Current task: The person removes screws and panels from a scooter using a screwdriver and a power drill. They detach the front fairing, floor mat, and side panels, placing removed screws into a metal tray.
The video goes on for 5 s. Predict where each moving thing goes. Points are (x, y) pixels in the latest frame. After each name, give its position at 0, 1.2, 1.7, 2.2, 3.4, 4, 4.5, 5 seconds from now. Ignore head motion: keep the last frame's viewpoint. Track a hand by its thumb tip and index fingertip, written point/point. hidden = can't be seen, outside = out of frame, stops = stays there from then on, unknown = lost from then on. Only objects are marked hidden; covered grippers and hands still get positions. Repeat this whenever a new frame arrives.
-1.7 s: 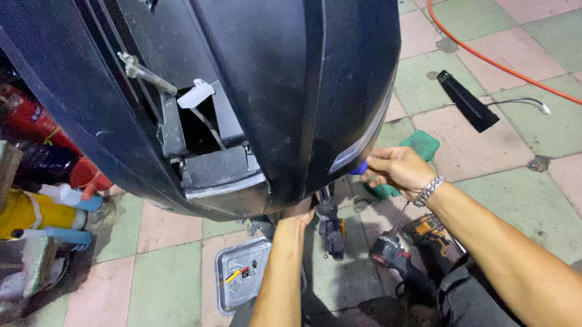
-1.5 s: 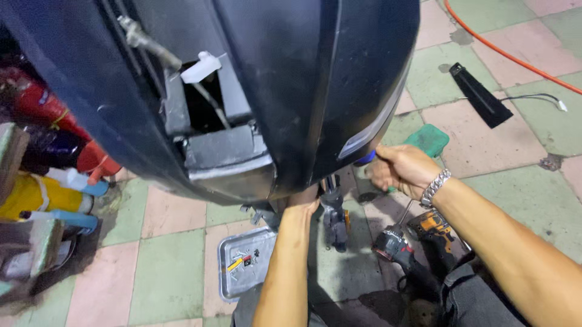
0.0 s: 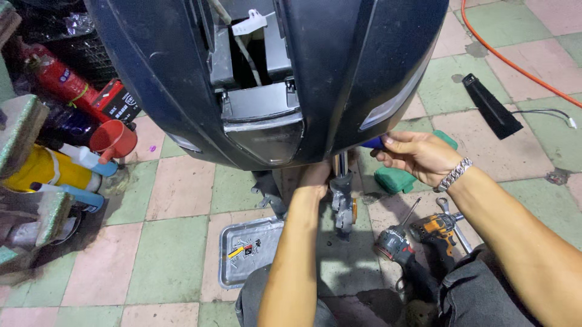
blue-handled screwdriver: (373, 143) (371, 149) (371, 148) (372, 154) (371, 146) (364, 148) (375, 153) (395, 169)
left hand: (328, 147)/(331, 143) (329, 145)/(332, 142) (334, 148)/(337, 145) (287, 160)/(281, 153) (245, 140)/(251, 133) (238, 142)/(245, 132) (235, 145)/(232, 156) (236, 218)/(240, 218)
right hand: (390, 139)/(380, 143) (380, 135)/(369, 149) (376, 132)/(365, 145) (373, 147)/(362, 150) (379, 151)/(373, 142) (375, 151)/(377, 148) (380, 153)/(380, 147) (387, 157)/(393, 154)

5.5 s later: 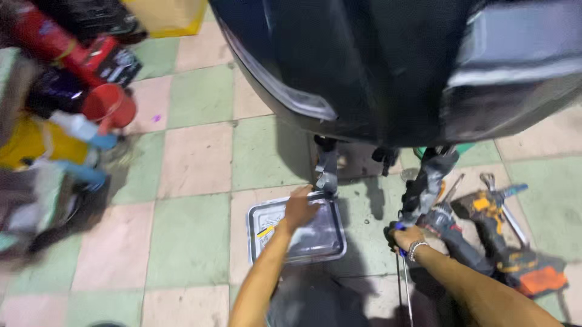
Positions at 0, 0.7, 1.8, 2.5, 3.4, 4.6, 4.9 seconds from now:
blue-handled screwdriver: (401, 243) (357, 243) (192, 210) (292, 139) stops
left hand: (320, 203)/(312, 184) (330, 234)/(327, 225) (151, 218)/(182, 218) (277, 130)/(286, 127) (281, 130)/(286, 124) (284, 137)/(280, 128) (285, 137)/(280, 128)
right hand: (386, 229)/(388, 234) (355, 251)/(364, 232) (316, 206)/(322, 180) (378, 183)/(376, 166) (377, 119)/(373, 114) (381, 120)/(379, 105) (380, 120)/(378, 107)

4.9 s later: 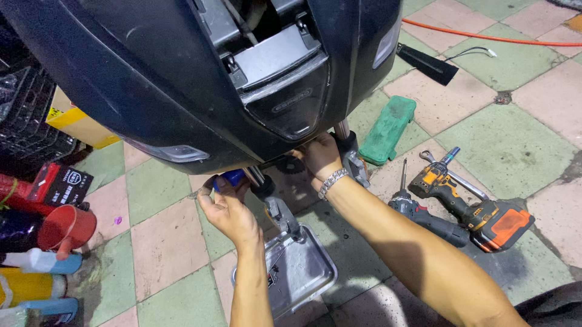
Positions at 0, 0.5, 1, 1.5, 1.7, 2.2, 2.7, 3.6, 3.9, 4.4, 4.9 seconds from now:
blue-handled screwdriver: (230, 178) (230, 177) (232, 177) (230, 183) (232, 185) (232, 182) (225, 179) (233, 191) (283, 220) (364, 266) (363, 260)
left hand: (221, 181)/(218, 176) (223, 184)/(217, 173) (214, 168)/(233, 189) (216, 177)/(237, 192) (217, 191)/(220, 182) (217, 187)/(218, 180) (222, 182)/(218, 172) (210, 196)/(219, 197) (307, 219)/(306, 217) (318, 116)/(312, 115) (319, 110)/(312, 106)
right hand: (303, 138)/(296, 129) (302, 135)/(297, 130) (282, 151)/(283, 142) (293, 145)/(296, 136) (292, 142)/(301, 130) (294, 144)/(297, 138) (296, 137)/(296, 133) (297, 139)/(300, 132) (312, 195)/(313, 193) (332, 214)/(340, 226) (330, 212)/(337, 224)

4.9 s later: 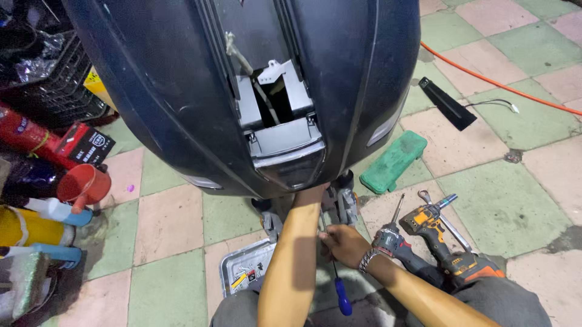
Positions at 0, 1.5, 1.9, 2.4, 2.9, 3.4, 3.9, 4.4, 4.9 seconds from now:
blue-handled screwdriver: (340, 287) outside outside outside outside (446, 99) (408, 111) (379, 90) (384, 111)
black trim panel with wire: (447, 104) (447, 104) (447, 104) (447, 104) (447, 104) (447, 104) (396, 113) (376, 88) (379, 84)
left hand: (331, 140)/(326, 133) (359, 308)/outside outside outside outside (449, 111)/(445, 121) (429, 114)/(409, 126) (401, 111)/(394, 114) (300, 126)/(290, 126)
right hand: (320, 236)/(324, 247) (360, 280)/(362, 285) outside outside outside (445, 104)/(444, 106) (406, 117)/(403, 113) (379, 97)/(376, 93) (387, 116)/(377, 112)

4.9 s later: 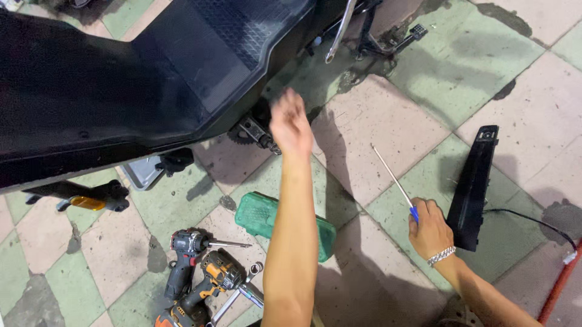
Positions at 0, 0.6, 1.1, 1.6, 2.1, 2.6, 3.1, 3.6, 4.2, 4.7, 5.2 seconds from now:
blue-handled screwdriver: (414, 213) (424, 209) (425, 205) (423, 207) (418, 206) (420, 190) (460, 181) stops
metal tray: (145, 172) (145, 172) (145, 172) (145, 172) (145, 172) (145, 172) (145, 172) (145, 172) (145, 172) (190, 189) (225, 185)
green plastic tool case: (282, 226) (282, 226) (282, 226) (282, 226) (282, 226) (282, 226) (282, 226) (282, 226) (282, 226) (282, 226) (314, 196)
left hand: (289, 108)/(284, 94) (249, 125)/(238, 110) (203, 142)/(205, 130) (203, 140)/(184, 134) (225, 143)/(206, 144) (298, 281)/(301, 268) (269, 272)/(268, 269) (272, 264)/(272, 252) (205, 185)/(195, 182) (217, 182)/(212, 173) (263, 198)/(266, 184)
right hand: (412, 218)/(414, 202) (414, 212)/(416, 197) (413, 207)/(416, 194) (414, 209)/(418, 196) (409, 206)/(413, 192) (403, 192)/(409, 175) (366, 233)/(360, 220) (382, 252)/(373, 238) (348, 243)/(344, 228) (347, 248)/(337, 215) (359, 205)/(323, 174)

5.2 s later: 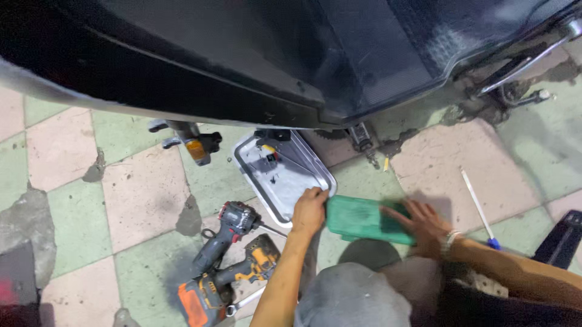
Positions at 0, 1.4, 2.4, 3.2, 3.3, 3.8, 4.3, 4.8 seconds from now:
metal tray: (284, 176) (386, 194) stops
green plastic tool case: (373, 221) (499, 178) stops
small yellow-handled screwdriver: (269, 149) (473, 171) (503, 156) (432, 221) (469, 201) (446, 110) (421, 80) (461, 142)
left hand: (319, 204)/(327, 191) (467, 121)/(463, 130) (477, 100)/(478, 114) (399, 181)/(401, 194) (409, 158)/(410, 174) (391, 100)/(397, 112) (371, 111)/(362, 86) (361, 115)/(362, 95)
right hand: (411, 244)/(387, 202) (472, 180)/(452, 176) (513, 155)/(497, 162) (425, 231)/(416, 217) (448, 209)/(443, 196) (453, 115)/(468, 120) (428, 84)/(453, 93) (461, 150)/(449, 143)

